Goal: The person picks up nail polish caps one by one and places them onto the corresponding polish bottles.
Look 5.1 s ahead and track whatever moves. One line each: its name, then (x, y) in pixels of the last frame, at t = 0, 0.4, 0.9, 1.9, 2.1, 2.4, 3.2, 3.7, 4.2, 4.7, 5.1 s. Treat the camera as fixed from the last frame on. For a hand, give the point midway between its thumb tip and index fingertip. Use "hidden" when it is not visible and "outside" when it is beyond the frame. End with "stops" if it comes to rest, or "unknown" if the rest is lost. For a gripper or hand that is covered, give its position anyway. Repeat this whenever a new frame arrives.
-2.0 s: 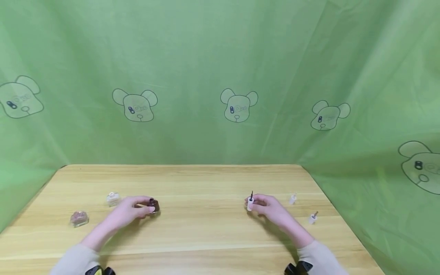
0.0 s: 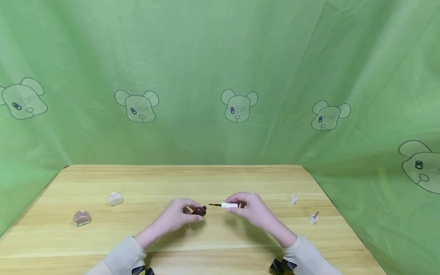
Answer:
dark red nail polish bottle: (199, 212) (200, 213) (203, 217) (208, 225) (208, 226) (208, 223) (212, 226) (209, 222) stops
white cap with dark red brush: (229, 205) (228, 207) (226, 210) (221, 220) (222, 220) (219, 214) (221, 217) (218, 210) (221, 216) (220, 214) (219, 212)
left hand: (214, 213) (215, 214) (217, 219) (223, 229) (224, 229) (224, 224) (226, 228) (225, 223) (227, 227) (226, 226) (225, 222)
right hand: (236, 205) (235, 208) (233, 211) (229, 221) (228, 220) (229, 209) (231, 212) (231, 205) (235, 212) (232, 205) (230, 205)

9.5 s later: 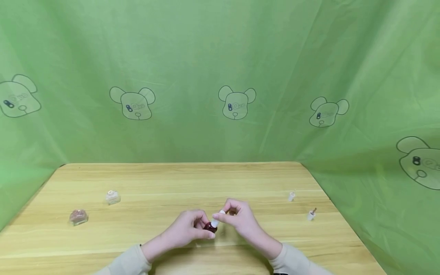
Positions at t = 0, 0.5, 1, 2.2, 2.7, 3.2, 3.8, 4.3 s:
dark red nail polish bottle: (210, 228) (210, 222) (210, 225) (183, 192) (170, 178) (165, 173) stops
white cap with dark red brush: (218, 218) (217, 211) (217, 216) (185, 183) (172, 169) (163, 165) stops
left hand: (223, 231) (224, 222) (224, 227) (197, 191) (185, 176) (179, 172) (176, 173) (177, 175)
right hand: (229, 214) (225, 208) (228, 214) (238, 205) (256, 202) (283, 200) (313, 189) (326, 186)

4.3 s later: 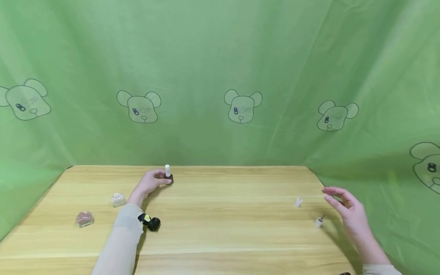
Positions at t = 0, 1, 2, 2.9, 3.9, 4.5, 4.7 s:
white cap with pink brush: (319, 222) (319, 222) (320, 222) (306, 221) (290, 224) (280, 229) (276, 229)
left hand: (182, 177) (177, 176) (173, 191) (151, 180) (98, 192) (96, 210) (97, 213)
right hand: (335, 192) (333, 207) (327, 218) (315, 217) (296, 221) (286, 225) (283, 226)

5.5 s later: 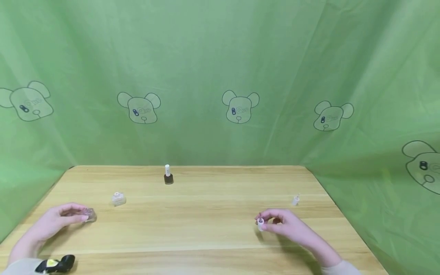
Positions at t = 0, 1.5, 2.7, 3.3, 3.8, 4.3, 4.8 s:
mauve pink nail polish bottle: (89, 215) (126, 189) (173, 202) (187, 212) (193, 215) (197, 220) (198, 221)
white cap with pink brush: (261, 224) (238, 207) (221, 208) (220, 207) (221, 205) (218, 207) (216, 210)
left hand: (101, 212) (139, 186) (187, 200) (203, 209) (209, 214) (213, 218) (214, 219)
right hand: (269, 221) (247, 206) (229, 208) (228, 206) (228, 205) (225, 208) (223, 211)

